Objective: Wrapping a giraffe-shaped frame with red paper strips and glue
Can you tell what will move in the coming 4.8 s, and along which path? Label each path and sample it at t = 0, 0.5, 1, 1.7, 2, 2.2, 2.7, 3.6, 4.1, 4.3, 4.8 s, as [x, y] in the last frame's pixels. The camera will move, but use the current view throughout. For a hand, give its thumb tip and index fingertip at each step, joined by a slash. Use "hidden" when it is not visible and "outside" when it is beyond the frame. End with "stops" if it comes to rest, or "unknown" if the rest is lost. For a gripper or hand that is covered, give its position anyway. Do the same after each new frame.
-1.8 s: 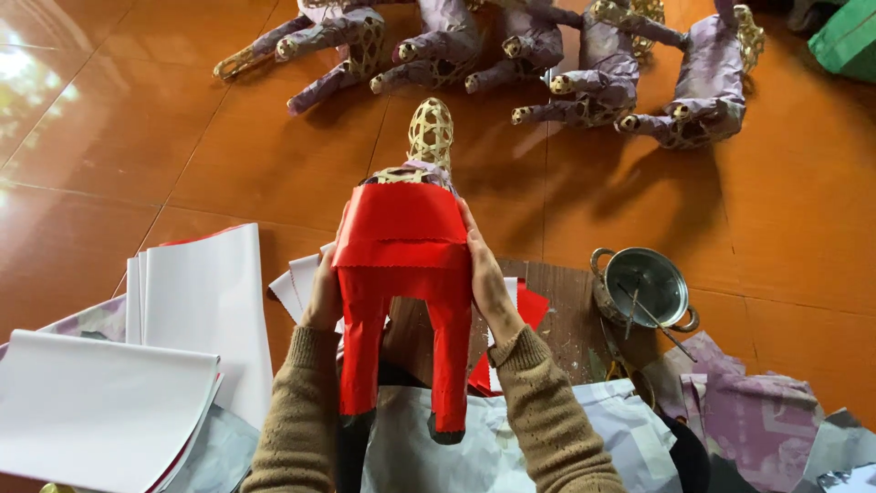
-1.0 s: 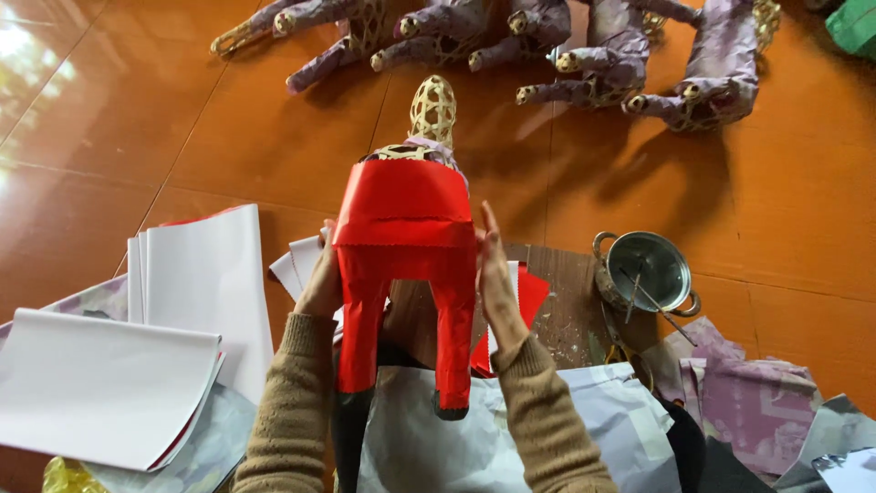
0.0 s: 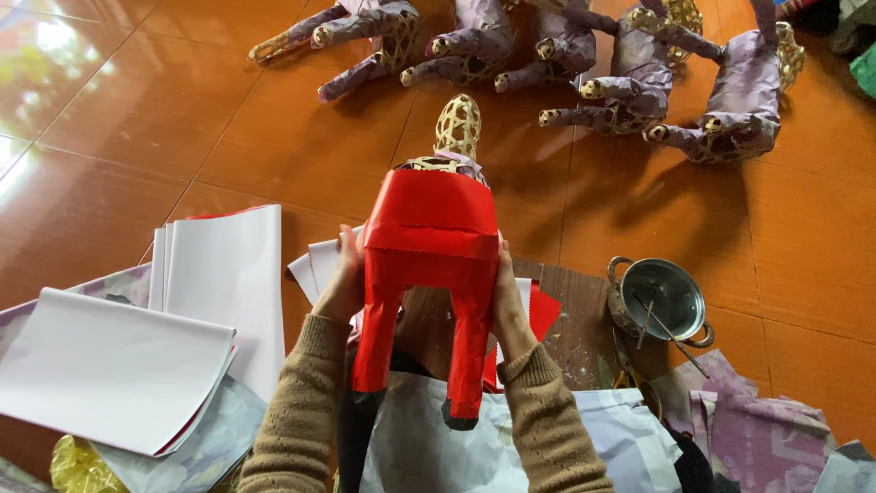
giraffe-shaped bamboo frame with red and purple paper: [433, 230] [441, 229] [459, 237] [524, 198] [516, 187] [528, 185] [515, 200] stops
red paper strip with white back: [523, 299] [523, 299] [523, 299] [523, 299] [523, 299] [523, 299] [523, 299] [523, 299] [523, 299] [523, 299] [513, 324]
left hand: [348, 217]/[386, 215] [371, 215]/[401, 224] [347, 281]/[370, 272] [449, 283]/[447, 268] [464, 254]/[466, 240] [434, 289]/[440, 274] [385, 346]/[398, 333] [473, 381]/[471, 375] [556, 391]/[556, 379] [514, 398]/[515, 382] [502, 364]/[504, 359]
right hand: [495, 232]/[487, 224] [503, 225]/[489, 210] [472, 334]/[479, 275] [492, 304]/[496, 285] [491, 308]/[495, 291] [489, 325]/[492, 316] [496, 338]/[515, 302] [571, 402]/[581, 413] [559, 409]/[576, 418] [564, 419]/[579, 410] [511, 391]/[519, 366]

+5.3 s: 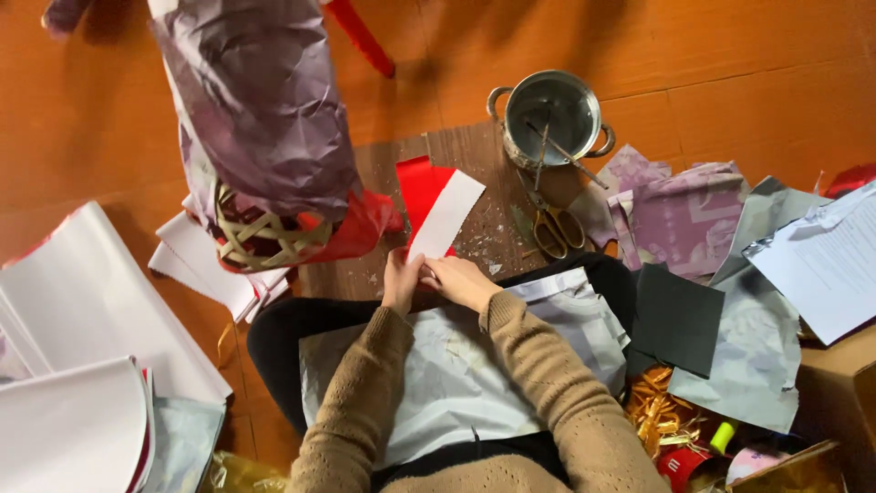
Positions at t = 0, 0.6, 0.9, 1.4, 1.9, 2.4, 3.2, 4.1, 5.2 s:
thin glue stick: [542, 155] [549, 138] [536, 143] [522, 156] [527, 153] [532, 153] [449, 208] [451, 278] [563, 155]
left hand: [431, 254]/[414, 246] [410, 251]/[395, 240] [400, 259]/[399, 245] [403, 259]/[400, 257] [431, 262]/[434, 253] [421, 254]/[421, 243] [425, 260]/[420, 244] [435, 250]/[432, 250] [435, 237]/[457, 229]
right hand: [424, 281]/[424, 266] [553, 170]/[548, 158] [555, 168]/[543, 164] [531, 202]/[531, 193] [542, 200]/[530, 196] [550, 196]/[537, 198] [474, 239]/[466, 226] [480, 321]/[472, 302] [479, 248]/[474, 246]

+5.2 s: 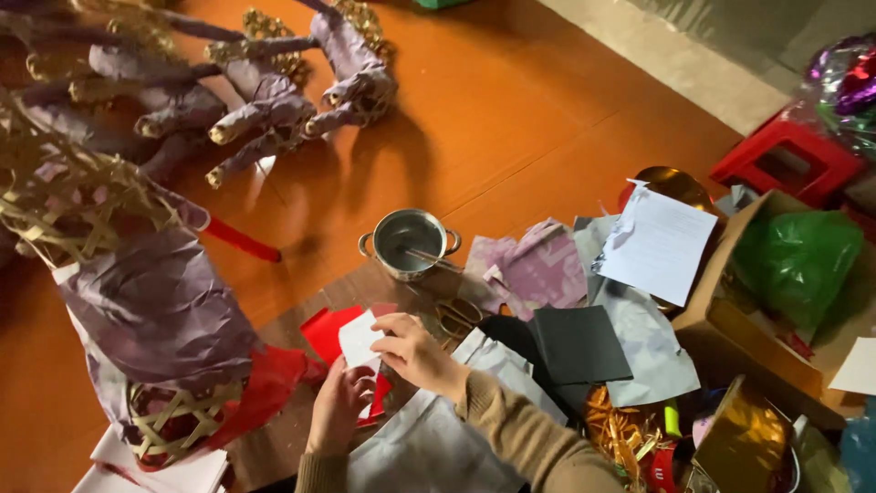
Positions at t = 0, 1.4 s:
red paper strip with white back: [361, 349] [229, 420]
left hand: [348, 361]/[364, 348] [109, 471]/[125, 452]
right hand: [380, 350]/[374, 350] [279, 358]/[269, 359]

